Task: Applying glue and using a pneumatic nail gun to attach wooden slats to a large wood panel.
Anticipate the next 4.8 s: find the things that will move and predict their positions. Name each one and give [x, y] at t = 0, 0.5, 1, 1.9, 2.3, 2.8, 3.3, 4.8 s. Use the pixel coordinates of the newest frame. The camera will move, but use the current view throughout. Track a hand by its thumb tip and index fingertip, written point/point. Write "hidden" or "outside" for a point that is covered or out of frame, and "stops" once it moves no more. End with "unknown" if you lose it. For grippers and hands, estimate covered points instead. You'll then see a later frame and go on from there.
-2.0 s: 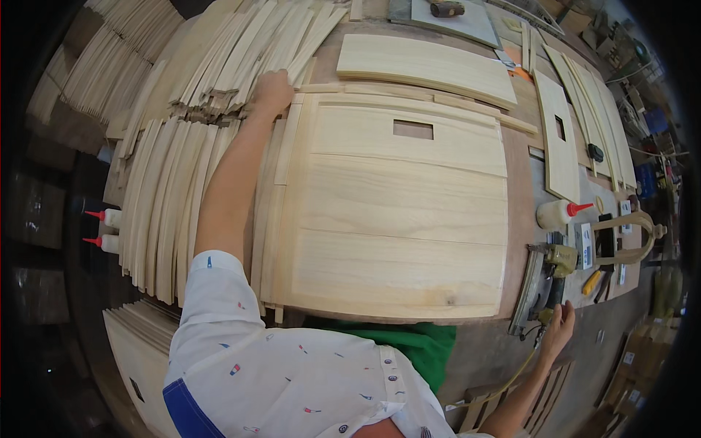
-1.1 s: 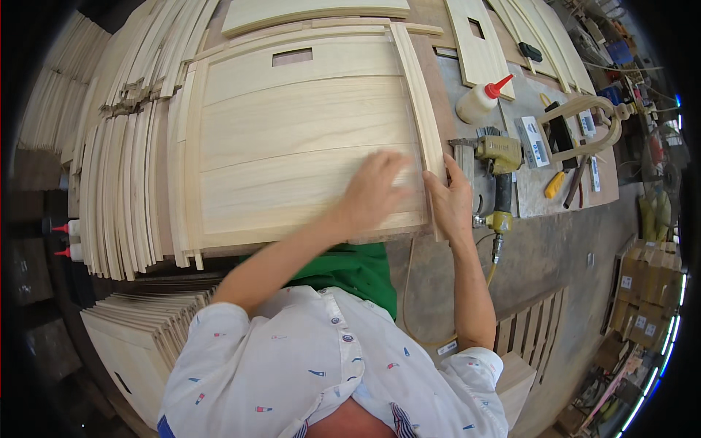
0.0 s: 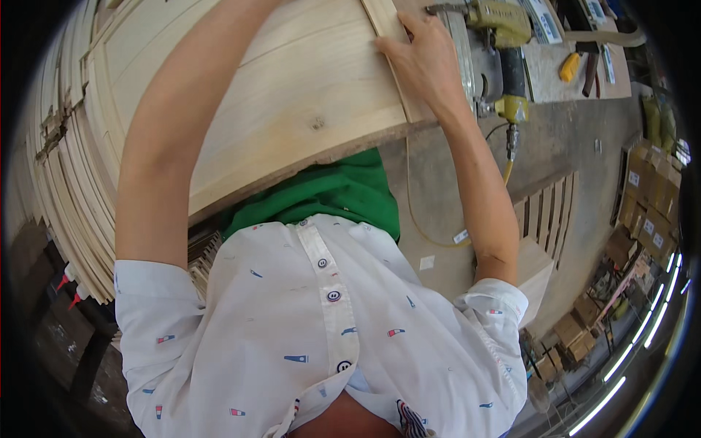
narrow wooden slat: [387, 24] [377, 13] [385, 5] outside outside [391, 10] [403, 67] [408, 58]
pneumatic nail gun: [502, 38] [502, 38] [501, 49] hidden outside outside [519, 160] [488, 162]
left hand: outside outside outside outside outside outside [392, 102]/[415, 84] [409, 116]/[416, 93]
right hand: [380, 44]/[400, 22] [382, 41]/[405, 20] [501, 54]/[504, 56] outside unknown

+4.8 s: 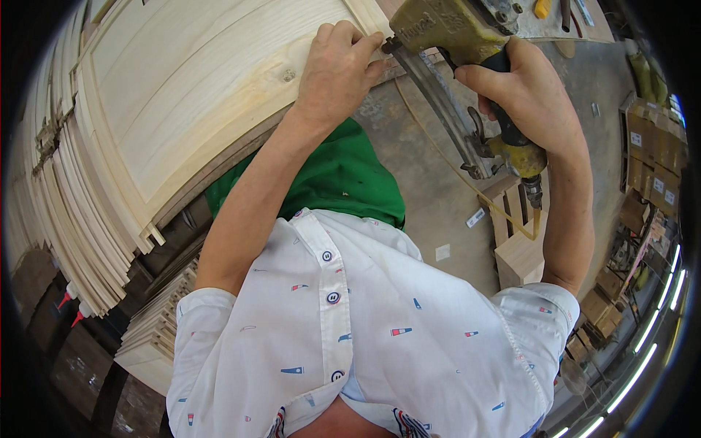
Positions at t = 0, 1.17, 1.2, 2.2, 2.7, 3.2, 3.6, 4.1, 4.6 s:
narrow wooden slat: [370, 13] outside stops
pneumatic nail gun: [466, 60] outside outside outside outside outside outside [475, 1] outside
left hand: [380, 62]/[381, 36] [363, 66]/[372, 39] [362, 70]/[372, 43] [364, 77]/[375, 57] [362, 76]/[376, 55] [362, 77]/[377, 53] [361, 78]/[366, 50] [284, 121]/[280, 91] [213, 177]/[196, 155]
right hand: [462, 71]/[476, 81] outside outside outside outside outside outside [470, 10]/[477, 14] outside

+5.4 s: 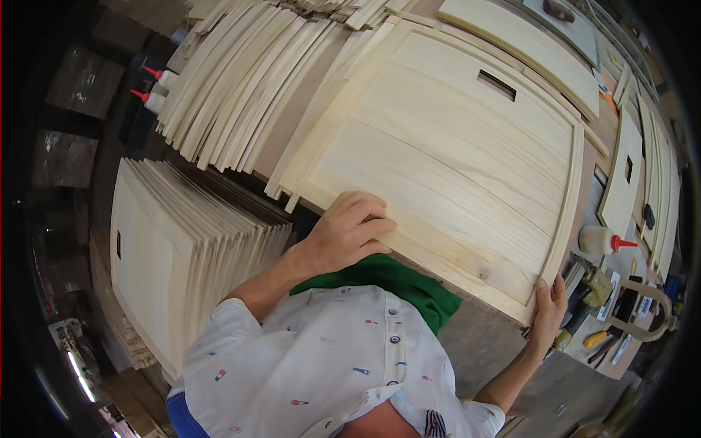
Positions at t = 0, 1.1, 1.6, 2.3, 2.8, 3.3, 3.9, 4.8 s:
narrow wooden slat: [570, 214] [231, 66] [162, 186] hidden hidden hidden hidden hidden
large framed wood panel: [449, 164] [209, 192] [163, 263] hidden hidden hidden hidden hidden
wood board with rectangular slot: [624, 175] [624, 175] [624, 175] [624, 175] [625, 178] [609, 144] [484, 89] [489, 95]
left hand: [383, 251]/[389, 225] [141, 300]/[130, 295] [162, 357]/[160, 358] [302, 241]/[306, 215] [372, 198]/[380, 191] [386, 188]/[395, 177] [418, 92]/[423, 76] [435, 31]/[427, 17]
right hand: [543, 280]/[549, 267] [321, 133]/[331, 121] [177, 225]/[189, 209] [466, 75]/[468, 66] [614, 166]/[622, 174] [630, 108]/[636, 108] [510, 132]/[508, 108] [589, 102]/[593, 101]

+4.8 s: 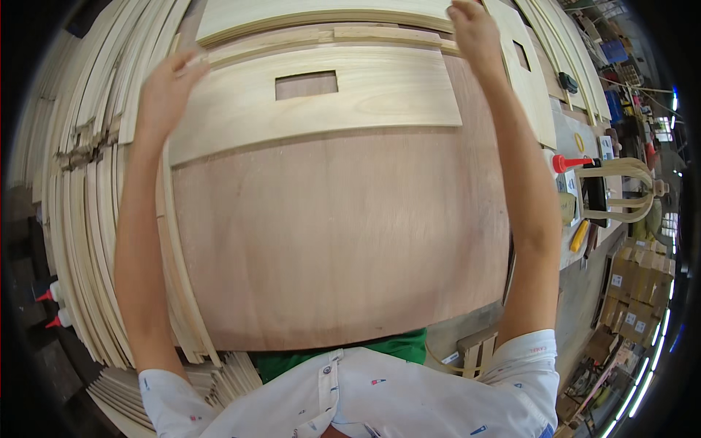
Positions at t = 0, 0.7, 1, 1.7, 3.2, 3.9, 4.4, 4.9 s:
plain wide wood board: [329, 9] [312, 6] [292, 95] [300, 223] [304, 342] [248, 339] stops
plain wide wood board: hidden hidden [322, 121] hidden [307, 163] stops
glue bottle with red nozzle: [551, 164] [551, 164] [551, 164] [551, 164] [551, 164] [551, 164] [551, 164] [539, 150]
left hand: [203, 70]/[191, 56] [190, 17]/[174, 19] [162, 148]/[144, 131] [196, 226]/[178, 208] [309, 335]/[285, 295] [305, 337]/[278, 300] [298, 335]/[270, 298] [282, 341]/[272, 326]
right hand: [440, 12]/[444, 8] [460, 2]/[460, 3] [502, 89]/[505, 75] [470, 180]/[477, 164] [485, 213]/[490, 192] [473, 166]/[476, 147] [481, 135]/[492, 115] [521, 141]/[534, 131]

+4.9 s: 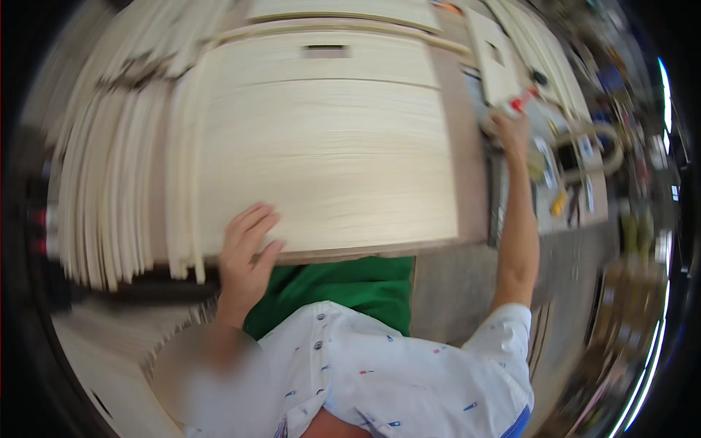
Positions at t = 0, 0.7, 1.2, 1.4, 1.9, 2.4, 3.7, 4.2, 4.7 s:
glue bottle with red nozzle: [504, 115] [283, 189] [283, 141] [245, 156] [228, 185] [230, 185] [230, 158] [234, 98] [239, 51]
left hand: [275, 244]/[270, 218] [283, 200]/[275, 173] [284, 212]/[277, 186] [303, 241]/[292, 218] [305, 239]/[293, 219] [306, 240]/[294, 218] [304, 243]/[293, 224] [300, 246]/[290, 227] [300, 250]/[291, 230]
right hand: [488, 110]/[501, 106] [318, 209]/[291, 149] [296, 146]/[287, 123] [252, 160]/[251, 130] [230, 196]/[230, 163] [231, 196]/[231, 164] [230, 165]/[230, 136] [232, 101]/[236, 82] [236, 52]/[240, 36]

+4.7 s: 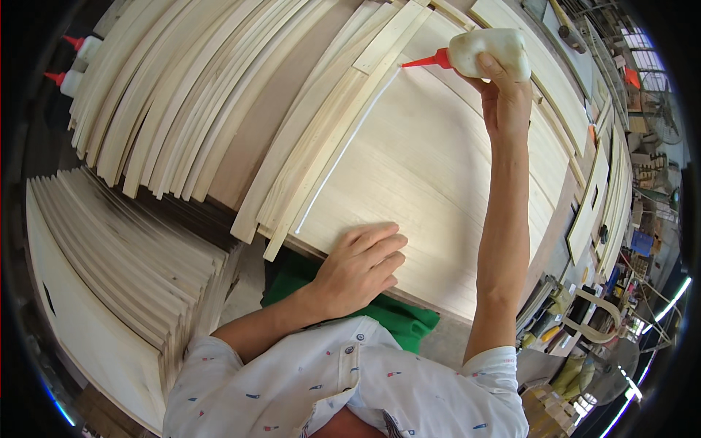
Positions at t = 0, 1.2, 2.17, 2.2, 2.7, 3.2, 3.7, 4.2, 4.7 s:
glue bottle with red nozzle: [484, 54] [503, 15] [592, 149] [594, 153] [602, 179] [595, 202] [583, 235] [565, 282] [538, 327]
left hand: [390, 279]/[399, 260] [384, 284]/[395, 264] [366, 277]/[379, 259] [364, 276]/[379, 258] [359, 272]/[374, 254] [361, 268]/[376, 249] [367, 260]/[384, 245] [372, 257]/[388, 239] [376, 258]/[390, 241]
right hand: [483, 53]/[488, 36] [499, 8]/outside [590, 143]/[597, 139] [592, 147]/[599, 144] [604, 178]/[609, 175] [600, 199]/[605, 194] [585, 231]/[589, 226] [567, 280]/[572, 272] [540, 329]/[548, 320]

